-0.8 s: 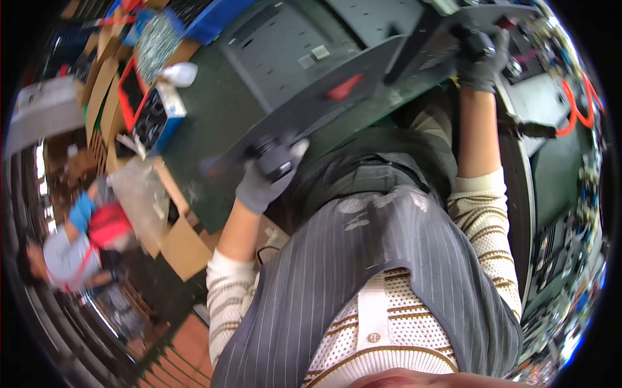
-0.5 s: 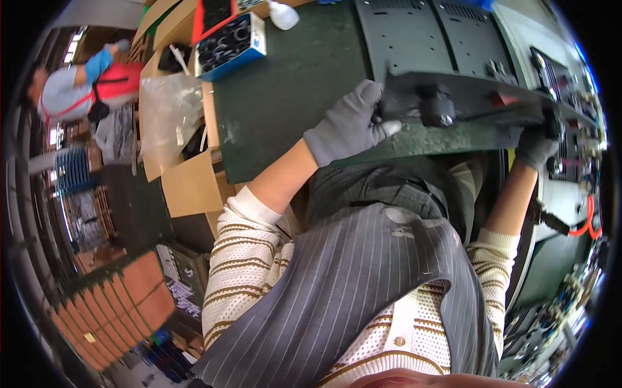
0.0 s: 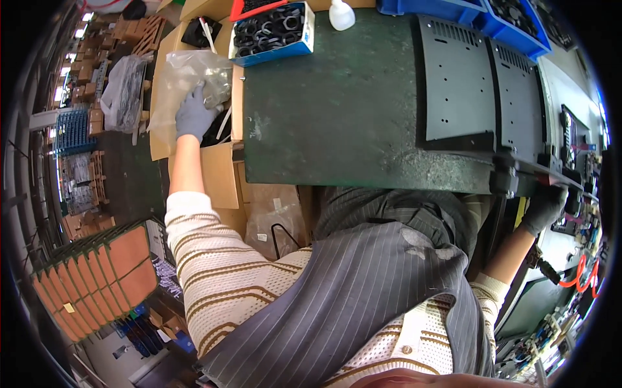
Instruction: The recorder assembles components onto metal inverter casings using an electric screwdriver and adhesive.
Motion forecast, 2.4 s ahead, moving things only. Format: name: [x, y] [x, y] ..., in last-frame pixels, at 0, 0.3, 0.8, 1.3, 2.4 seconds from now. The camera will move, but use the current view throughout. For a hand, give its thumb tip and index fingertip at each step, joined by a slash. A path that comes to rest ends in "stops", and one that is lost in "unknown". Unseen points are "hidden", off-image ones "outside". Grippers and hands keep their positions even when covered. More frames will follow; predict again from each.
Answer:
clear plastic bag: [190, 85] [192, 69] [194, 82] stops
left hand: [214, 104]/[202, 87] [198, 71]/[187, 63] [233, 134]/[218, 124] [229, 110]/[225, 110] unknown
right hand: [551, 185]/[555, 179] [566, 189]/[561, 172] [557, 185]/[559, 175] [541, 185]/[549, 179] [542, 177]/[543, 167]

